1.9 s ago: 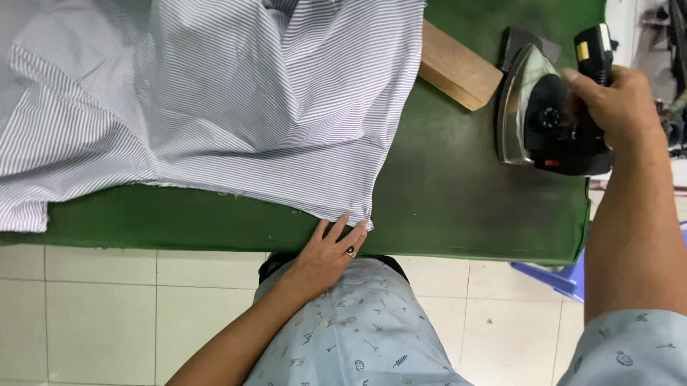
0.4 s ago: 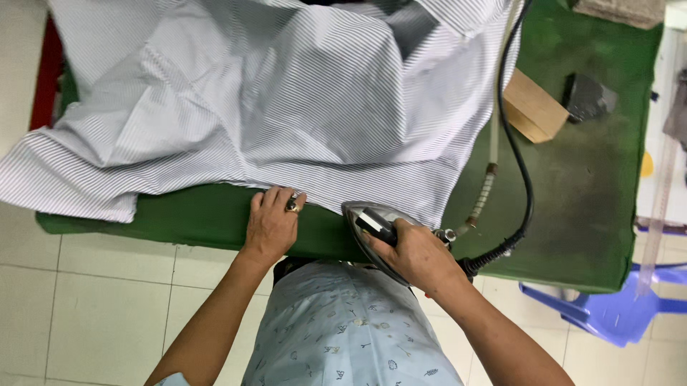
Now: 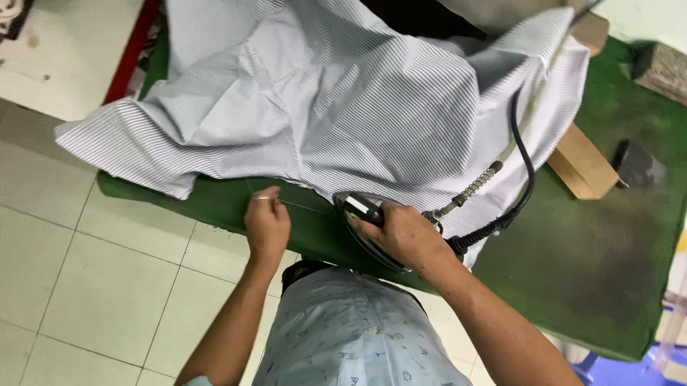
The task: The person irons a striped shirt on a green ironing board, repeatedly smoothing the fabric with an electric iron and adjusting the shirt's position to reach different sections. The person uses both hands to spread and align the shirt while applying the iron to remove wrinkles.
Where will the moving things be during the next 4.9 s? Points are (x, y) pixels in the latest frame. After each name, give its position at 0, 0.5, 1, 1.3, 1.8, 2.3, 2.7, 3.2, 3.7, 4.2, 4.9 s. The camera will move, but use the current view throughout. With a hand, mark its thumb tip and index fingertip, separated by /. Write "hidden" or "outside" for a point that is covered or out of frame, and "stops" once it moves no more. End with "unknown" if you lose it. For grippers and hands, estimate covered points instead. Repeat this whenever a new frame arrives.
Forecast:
black and silver electric iron: (386, 231) (352, 211) (382, 224) (438, 267) (481, 331) (496, 347) (599, 322) (664, 231) (655, 231) stops
left hand: (276, 207)/(278, 193) (271, 169)/(255, 169) (271, 203)/(233, 192) (320, 216)/(308, 193) (389, 276)/(400, 237) (400, 247)/(400, 254) (383, 303)/(377, 299) (415, 257)/(411, 260) (415, 255)/(412, 250) (372, 289)/(349, 295) (389, 243)/(398, 209)
right hand: (353, 227)/(384, 233) (308, 209)/(342, 210) (338, 228)/(371, 226) (416, 257)/(444, 274) (481, 314)/(493, 346) (496, 337)/(510, 363) (636, 299)/(625, 343) outside (493, 259)/(483, 254) (422, 255)/(422, 249) (428, 322)/(431, 333)

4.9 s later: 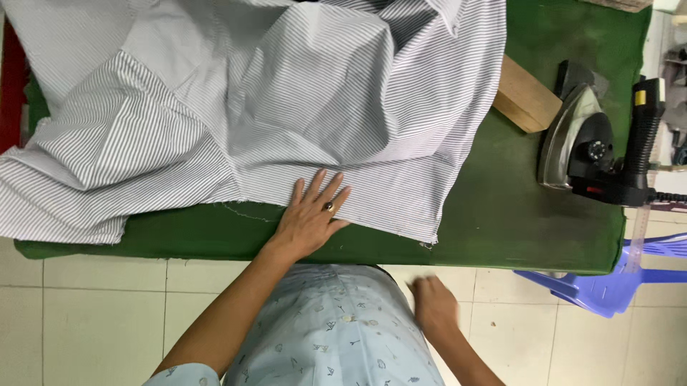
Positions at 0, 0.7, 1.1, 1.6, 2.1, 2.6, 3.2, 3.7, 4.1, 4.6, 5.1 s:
striped shirt: (258, 113) (258, 113) (258, 113) (338, 119) (339, 125) (374, 95) (367, 110) (362, 119) stops
left hand: (348, 228)/(349, 191) (349, 259)/(322, 271) (288, 232)/(287, 213) (365, 220)/(359, 192) (171, 234)/(155, 236) (212, 136)/(220, 133) (172, 196)/(141, 203) (303, 177)/(294, 153) (351, 178)/(337, 167) (217, 252)/(224, 256) (284, 255)/(279, 252)
right hand: (409, 290)/(414, 298) (387, 283)/(383, 261) (479, 244)/(480, 240) (559, 188)/(577, 187) (292, 169)/(278, 148) (418, 123)/(407, 101) (371, 244)/(383, 202) (395, 193)/(411, 163) (396, 208)/(408, 180) (397, 222)/(413, 191) (634, 132)/(663, 134)

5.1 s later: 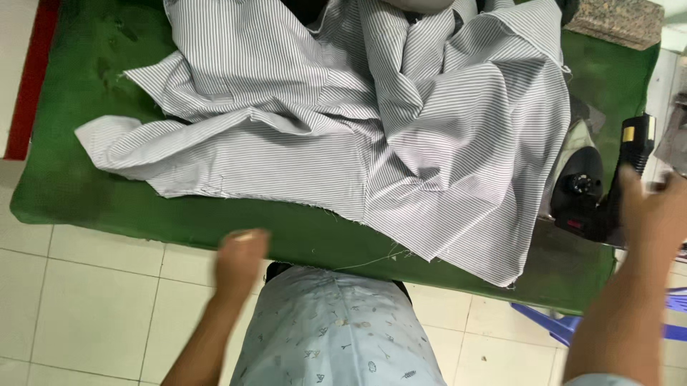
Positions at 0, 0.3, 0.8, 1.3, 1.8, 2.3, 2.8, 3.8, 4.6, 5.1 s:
striped shirt: (354, 129) (354, 129) (354, 129) (354, 129) (351, 116) (338, 123) (333, 114) (342, 121) stops
black and silver electric iron: (593, 188) (591, 186) (420, 264) (319, 218) (263, 203) (236, 201) (188, 205) (221, 213) (367, 271) (314, 232)
left hand: (259, 249)/(256, 246) (348, 241)/(343, 213) (332, 239)/(324, 213) (262, 218)/(244, 198) (165, 167)/(179, 179) (98, 170)/(90, 175) (116, 186)/(110, 174) (87, 242)/(78, 234) (240, 224)/(220, 188) (170, 229)/(156, 226)
right hand: (620, 166)/(652, 171) (635, 197)/(617, 160) (406, 250)/(428, 259) (282, 221)/(320, 219) (214, 217)/(256, 203) (175, 222)/(218, 210) (123, 211)/(174, 202) (168, 224)/(216, 210) (351, 255)/(378, 272) (280, 233)/(318, 235)

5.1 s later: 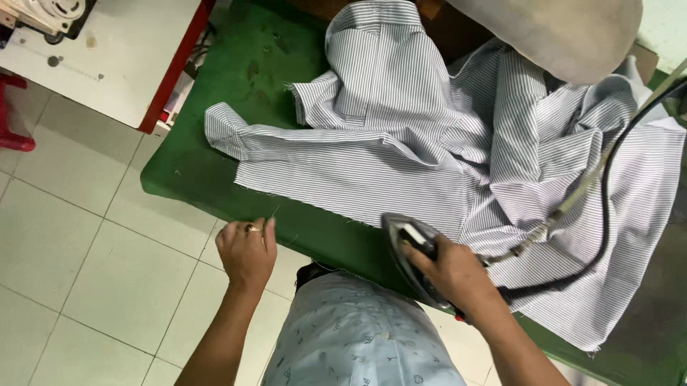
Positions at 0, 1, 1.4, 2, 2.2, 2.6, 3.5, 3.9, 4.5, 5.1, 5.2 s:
striped shirt: (456, 161) (456, 161) (456, 161) (456, 161) (456, 161) (454, 166) (486, 173) (479, 175) (485, 178) (451, 174) (408, 153)
black and silver electric iron: (427, 261) (250, 195) (405, 244) outside outside outside outside stops
left hand: (278, 226)/(266, 220) (220, 228)/(194, 215) (308, 209)/(294, 186) (461, 214)/(460, 196) (433, 165)/(432, 115) (327, 171)/(323, 146) (386, 241)/(382, 242) (324, 159)/(312, 162) (337, 150)/(336, 157) (329, 250)/(324, 204) unknown
right hand: (402, 255)/(429, 264) (201, 207)/(239, 198) (363, 246)/(390, 242) outside outside outside (573, 269)/(556, 274) (536, 285)/(534, 274) (492, 280)/(510, 262) (552, 253)/(579, 252) (496, 207)/(538, 208)

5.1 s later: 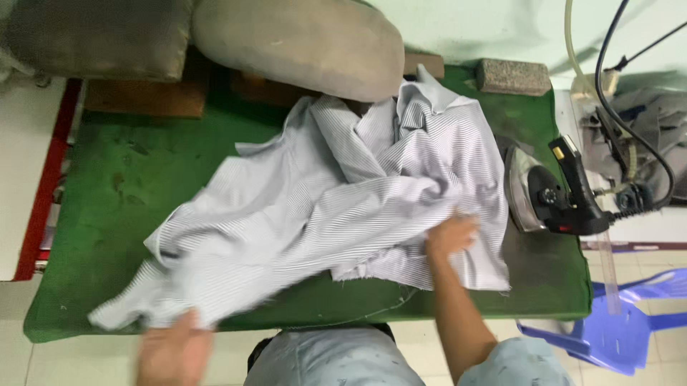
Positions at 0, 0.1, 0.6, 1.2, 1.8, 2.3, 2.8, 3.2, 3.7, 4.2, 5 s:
striped shirt: (333, 198) (298, 194) (252, 134) (255, 185) (269, 189) (252, 175) (245, 183) (220, 188) (230, 192) stops
black and silver electric iron: (556, 193) (556, 193) (556, 193) (556, 193) (556, 193) (556, 193) (556, 193) (556, 193) (556, 193) (556, 193) (534, 227)
right hand: (441, 228)/(458, 219) (380, 210)/(408, 198) (389, 197)/(385, 177) (450, 289)/(442, 283) (479, 340)/(488, 337) (412, 328)/(408, 314) (363, 229)/(392, 206) (346, 225)/(348, 193) (401, 284)/(399, 260) (425, 265)/(414, 254) (535, 198)/(550, 227)

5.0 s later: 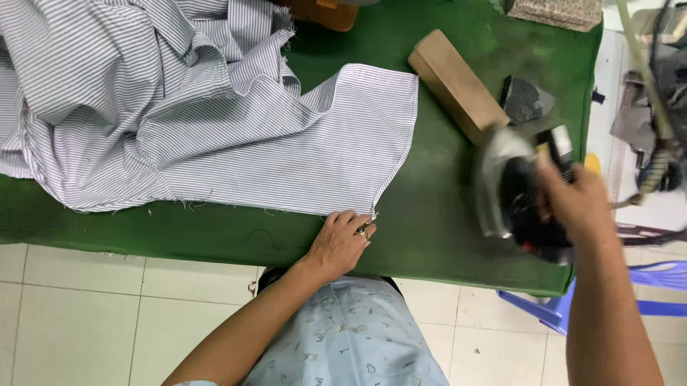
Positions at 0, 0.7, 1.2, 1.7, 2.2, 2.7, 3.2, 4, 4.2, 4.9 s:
striped shirt: (188, 113) (188, 113) (188, 113) (188, 113) (188, 113) (188, 113) (188, 113) (188, 113) (188, 113) (266, 95)
black and silver electric iron: (526, 195) (419, 226) (333, 229) (216, 215) (167, 212) (261, 222) (330, 270) (528, 163) (514, 158) (471, 193)
left hand: (366, 244)/(372, 234) (359, 248)/(364, 241) (277, 233)/(269, 213) (194, 223)/(183, 206) (159, 225)/(162, 208) (235, 233)/(219, 195) (239, 237)/(217, 197) (164, 227)/(149, 209) (141, 228)/(127, 211) (283, 218)/(284, 199)
right hand: (537, 159)/(545, 198) (401, 242)/(430, 236) (311, 243)/(345, 236) (185, 225)/(237, 214) (144, 227)/(194, 207) (263, 218)/(307, 221) (322, 278)/(356, 281) (561, 116)/(557, 158) (539, 126)/(591, 119) unknown

